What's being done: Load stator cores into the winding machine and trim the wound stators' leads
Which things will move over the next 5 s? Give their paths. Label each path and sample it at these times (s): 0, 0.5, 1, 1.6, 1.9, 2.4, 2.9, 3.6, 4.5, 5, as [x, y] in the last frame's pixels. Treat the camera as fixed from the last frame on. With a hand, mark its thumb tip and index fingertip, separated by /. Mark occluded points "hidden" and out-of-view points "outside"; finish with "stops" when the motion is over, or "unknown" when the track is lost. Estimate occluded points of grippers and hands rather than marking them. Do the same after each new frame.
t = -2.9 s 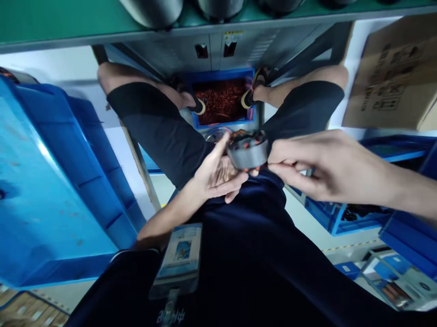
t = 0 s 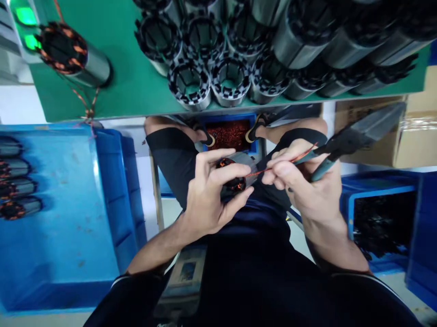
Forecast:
copper-wound stator: [237, 173] [222, 169] [216, 163] [210, 167] [211, 156] [209, 145] [215, 152] [224, 169] [223, 175] [224, 175]
blue-handled wire cutters: [345, 143] [269, 143] [250, 188] [247, 187] [238, 167] [227, 152] [226, 141] [254, 175] [254, 182] [256, 184]
left hand: [249, 187]/[245, 168] [225, 174]/[220, 171] [222, 179]/[222, 175] [221, 182]/[214, 183] [220, 162]/[213, 166] [213, 146]/[209, 145] [220, 153]/[216, 148] [227, 178]/[227, 153] [220, 177]/[219, 157] [231, 185]/[229, 166]
right hand: [264, 163]/[267, 166] [245, 170]/[242, 161] [249, 197]/[231, 168] [247, 196]/[231, 171] [232, 171]/[226, 164] [217, 145]/[223, 157] [217, 144]/[228, 155] [247, 184]/[231, 165] [257, 186]/[232, 163] [258, 185]/[235, 168]

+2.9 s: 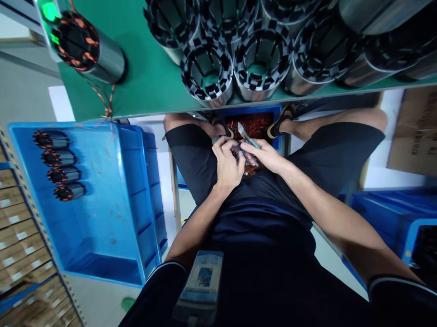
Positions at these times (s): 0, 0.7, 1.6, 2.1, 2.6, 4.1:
copper-wound stator: [234, 150] [246, 177] [245, 183] [246, 184] [245, 182] [242, 178]
blue-handled wire cutters: [248, 139] [281, 188] [279, 195] [282, 198] [276, 185] [270, 171]
left hand: [240, 152]/[236, 146] [248, 190]/[249, 157] [239, 188]/[240, 162] [252, 200]/[251, 175] [234, 176]/[234, 174] [237, 168]/[235, 171]
right hand: [237, 143]/[248, 154] [271, 196]/[253, 172] [282, 198]/[255, 171] [283, 197]/[257, 178] [280, 190]/[257, 166] [261, 182]/[250, 164]

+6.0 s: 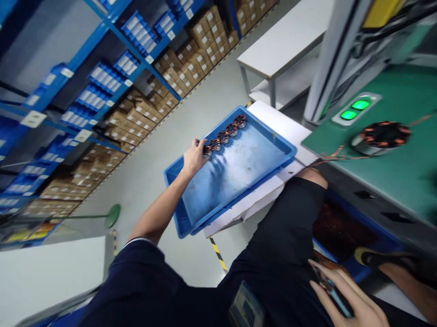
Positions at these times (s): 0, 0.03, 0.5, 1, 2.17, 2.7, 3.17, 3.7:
copper-wound stator: [381, 139] [381, 139] [384, 134] [424, 267] hidden [408, 287] [372, 253] [338, 223]
blue-handled wire cutters: [328, 284] [329, 289] [330, 306] hidden outside outside [403, 297] [358, 248]
left hand: [214, 157]/[208, 141] [216, 155]/[210, 139] [400, 149]/[377, 118] [418, 300]/[435, 251] unknown
right hand: [317, 293]/[309, 263] [317, 293]/[309, 263] [320, 297]/[309, 276] outside outside/[399, 310] outside/[407, 324] [396, 289]/[374, 287] [352, 224]/[349, 244]

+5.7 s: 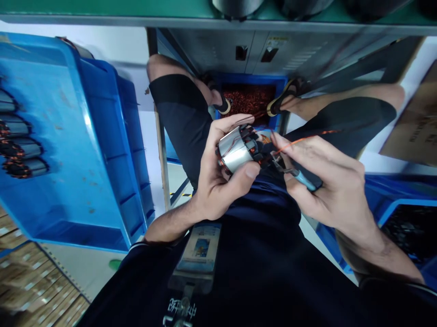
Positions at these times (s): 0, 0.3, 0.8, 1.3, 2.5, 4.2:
copper-wound stator: hidden [241, 152] [253, 158] [252, 162] [253, 153] [35, 188]
blue-handled wire cutters: [290, 169] [284, 170] [293, 164] [285, 163] [291, 159] hidden
right hand: [280, 177]/[268, 144] [279, 174]/[263, 150] [280, 169]/[277, 125] [279, 168]/[266, 140] [289, 162]/[267, 130] unknown

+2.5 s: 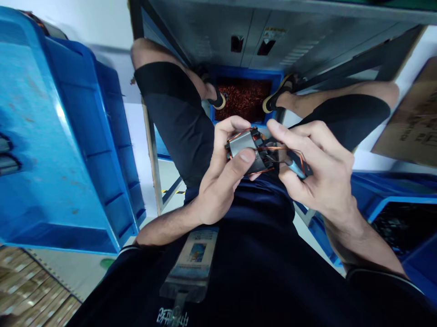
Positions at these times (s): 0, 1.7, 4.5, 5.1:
copper-wound stator: [249, 152] [4, 189] hidden hidden
blue-handled wire cutters: [290, 160] hidden outside outside
left hand: [248, 157]/[251, 128] [23, 195]/outside outside outside

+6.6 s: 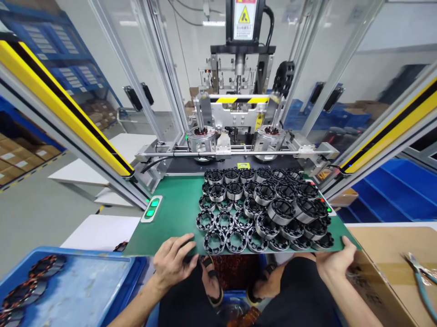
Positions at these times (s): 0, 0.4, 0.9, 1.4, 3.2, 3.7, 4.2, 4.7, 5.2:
left hand: [191, 248]/[194, 244] [194, 248]/[200, 232] [194, 249]/[202, 236] stops

